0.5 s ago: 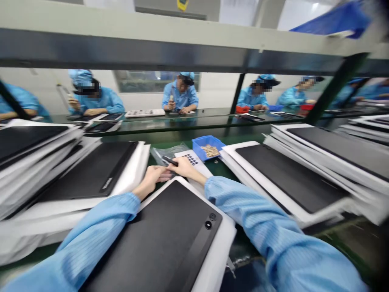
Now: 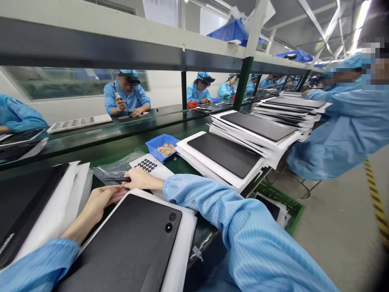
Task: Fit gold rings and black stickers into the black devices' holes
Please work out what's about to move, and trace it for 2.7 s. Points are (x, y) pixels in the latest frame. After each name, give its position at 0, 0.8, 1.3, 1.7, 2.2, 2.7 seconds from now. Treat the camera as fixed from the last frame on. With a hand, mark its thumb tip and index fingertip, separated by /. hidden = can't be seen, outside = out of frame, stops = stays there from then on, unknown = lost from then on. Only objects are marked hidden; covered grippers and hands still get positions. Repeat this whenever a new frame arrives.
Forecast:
black tweezers: (120, 179) (147, 176) (180, 196) (181, 194) (180, 196) (189, 183)
round black sticker: hidden (144, 199) (174, 219) stops
right hand: (123, 184)/(128, 186) (143, 196)/(146, 199) (173, 217)/(177, 219) (174, 216)/(178, 216) (175, 215)/(180, 217) (178, 190)/(183, 205)

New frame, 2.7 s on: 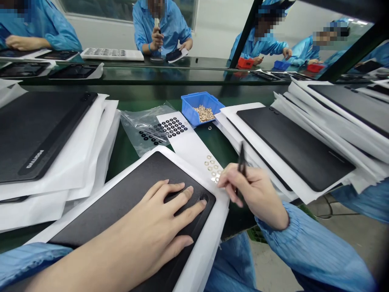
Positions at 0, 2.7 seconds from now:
black tweezers: (241, 169) (191, 155)
left hand: (194, 233)/(206, 207) (123, 177)/(119, 164)
right hand: (223, 171)/(221, 190) (181, 165)/(193, 175)

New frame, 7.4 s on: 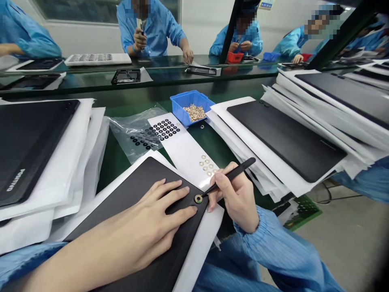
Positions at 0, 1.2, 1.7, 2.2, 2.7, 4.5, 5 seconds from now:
black tweezers: (230, 176) (233, 177) (242, 179) (251, 178) (249, 182) (141, 131) (145, 123)
left hand: (170, 220)/(202, 211) (180, 215)/(201, 202) (181, 213)/(202, 199) (183, 215)/(201, 198) (185, 215)/(202, 197) (127, 147)/(123, 146) (131, 133)/(131, 135)
right hand: (215, 172)/(220, 180) (215, 175)/(221, 183) (224, 177)/(225, 183) (223, 182)/(227, 182) (221, 186)/(225, 185) (136, 136)/(141, 136) (137, 134)/(139, 131)

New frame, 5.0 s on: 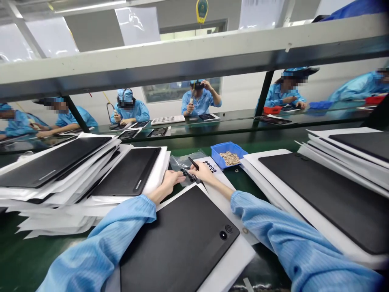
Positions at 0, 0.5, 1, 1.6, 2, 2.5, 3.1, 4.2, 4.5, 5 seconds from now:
black tweezers: (193, 163) (188, 170) (188, 171) (228, 195) (243, 209) (240, 211) (245, 213) (232, 187) (188, 168) (202, 172)
round black sticker: hidden hidden hidden (221, 213) (231, 227) stops
left hand: (184, 169)/(183, 170) (182, 169)/(181, 169) (183, 170)/(182, 169) (196, 195)/(194, 191) (214, 234)/(220, 234) (214, 231)/(216, 232) (215, 231)/(218, 232) (215, 233)/(218, 236) (215, 236)/(215, 235) (202, 210)/(200, 204)
right hand: (188, 170)/(188, 167) (183, 173)/(187, 174) (183, 174)/(187, 177) (222, 212)/(222, 213) (230, 225)/(237, 228) (232, 228)/(236, 230) (230, 223)/(230, 219) (222, 196)/(225, 199) (187, 177)/(190, 180) (198, 180)/(204, 184)

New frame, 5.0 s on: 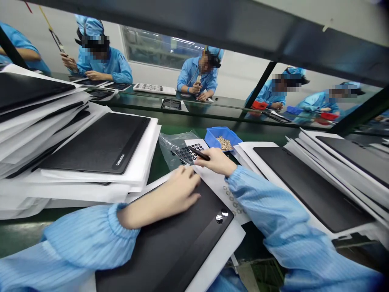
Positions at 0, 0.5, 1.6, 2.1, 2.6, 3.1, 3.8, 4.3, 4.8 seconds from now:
black tweezers: (199, 153) (210, 172) (249, 174) (257, 181) (248, 176) (262, 210) (260, 216) (261, 216) (275, 229)
black tablet shell on white foam sheet: (169, 235) (169, 219) (105, 139) (110, 137) stops
gold ring: hidden hidden hidden hidden (229, 186) (235, 227) (227, 227) stops
left hand: (197, 193)/(195, 187) (182, 170)/(174, 177) (109, 110)/(100, 113) (227, 194)/(222, 196) (225, 189)/(221, 196) (220, 202)/(222, 203) (207, 239)/(229, 238) (209, 238)/(229, 237) (214, 236)/(230, 230)
right hand: (194, 162)/(199, 166) (201, 179)/(210, 186) (238, 167)/(230, 182) (242, 177)/(241, 182) (234, 173)/(237, 181) (254, 203)/(251, 213) (249, 210)/(248, 219) (249, 211)/(249, 220) (250, 222)/(253, 221)

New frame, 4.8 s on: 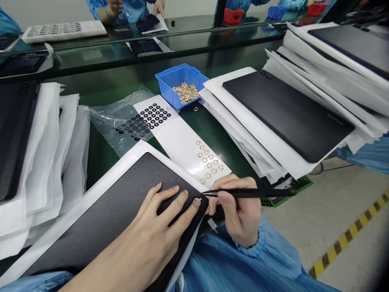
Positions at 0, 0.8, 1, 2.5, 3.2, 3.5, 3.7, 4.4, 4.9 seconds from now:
black tweezers: (248, 193) (250, 203) (241, 207) (136, 122) (125, 117) (127, 120) (128, 118) (128, 105) (212, 180)
left hand: (179, 224)/(200, 205) (183, 218)/(191, 199) (183, 217)/(191, 196) unknown
right hand: (219, 192)/(221, 192) (214, 200)/(220, 200) (212, 209)/(217, 211) (139, 130)/(145, 135) (115, 128)/(126, 131) (124, 130)/(128, 136) (125, 131)/(131, 136) (124, 125)/(131, 131) (202, 206)/(206, 204)

